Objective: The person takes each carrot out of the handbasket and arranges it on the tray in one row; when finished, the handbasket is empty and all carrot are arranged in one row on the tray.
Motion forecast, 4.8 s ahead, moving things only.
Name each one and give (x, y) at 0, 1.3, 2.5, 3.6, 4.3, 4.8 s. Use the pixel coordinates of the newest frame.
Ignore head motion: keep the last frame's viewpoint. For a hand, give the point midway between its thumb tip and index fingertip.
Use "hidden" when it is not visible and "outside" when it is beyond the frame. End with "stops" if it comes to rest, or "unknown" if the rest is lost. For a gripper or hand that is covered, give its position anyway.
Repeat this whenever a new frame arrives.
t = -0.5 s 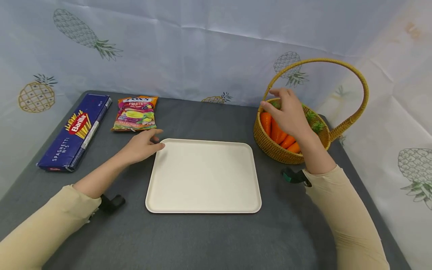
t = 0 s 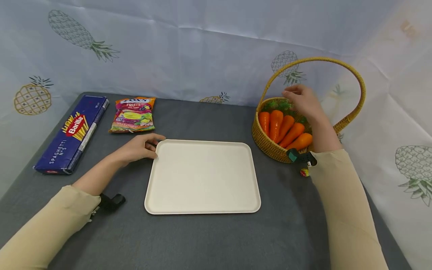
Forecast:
orange carrot with green top: (275, 125) (277, 126) (276, 126) (283, 111) (247, 120) (221, 131)
right hand: (285, 88) (283, 110) (277, 117) (294, 93) (255, 101) (226, 111)

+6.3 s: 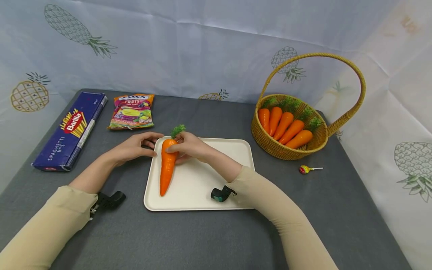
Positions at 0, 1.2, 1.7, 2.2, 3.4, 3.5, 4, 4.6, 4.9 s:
right hand: (168, 146) (164, 147) (164, 147) (170, 147) (212, 97) (219, 93) (252, 79) (268, 88) (269, 92)

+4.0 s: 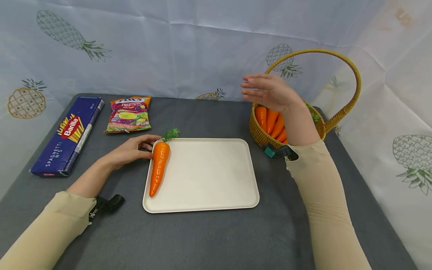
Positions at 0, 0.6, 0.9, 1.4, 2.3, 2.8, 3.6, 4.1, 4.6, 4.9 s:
orange carrot with green top: (261, 118) (261, 118) (261, 118) (261, 118) (261, 118) (261, 118) (261, 118) (262, 119) (272, 110) (270, 107)
right hand: (247, 77) (263, 86) (264, 90) (268, 95) (264, 104) (261, 110) (260, 110) (259, 111) (276, 89) (277, 83)

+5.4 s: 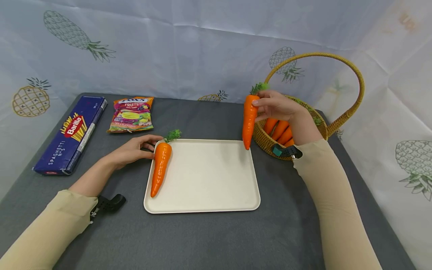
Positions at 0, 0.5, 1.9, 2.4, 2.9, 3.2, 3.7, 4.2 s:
orange carrot with green top: (249, 121) (220, 135) (179, 170) (177, 171) stops
right hand: (251, 99) (218, 115) (177, 151) stops

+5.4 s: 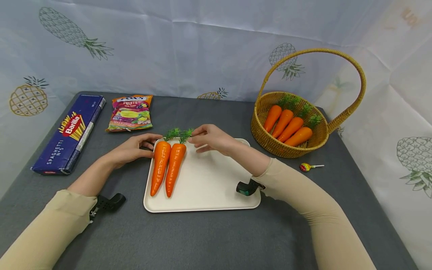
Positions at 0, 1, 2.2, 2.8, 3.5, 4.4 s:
right hand: (189, 137) (235, 93) (279, 83) (282, 94) (275, 102) (269, 106)

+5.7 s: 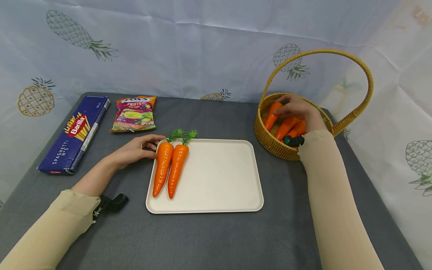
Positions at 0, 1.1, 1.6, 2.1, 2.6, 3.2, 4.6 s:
orange carrot with green top: (273, 116) (286, 99) (263, 107) (238, 117) (219, 131) (203, 150) (193, 171)
right hand: (276, 106) (295, 81) (268, 85) (242, 97) (223, 111) (204, 132) (191, 154)

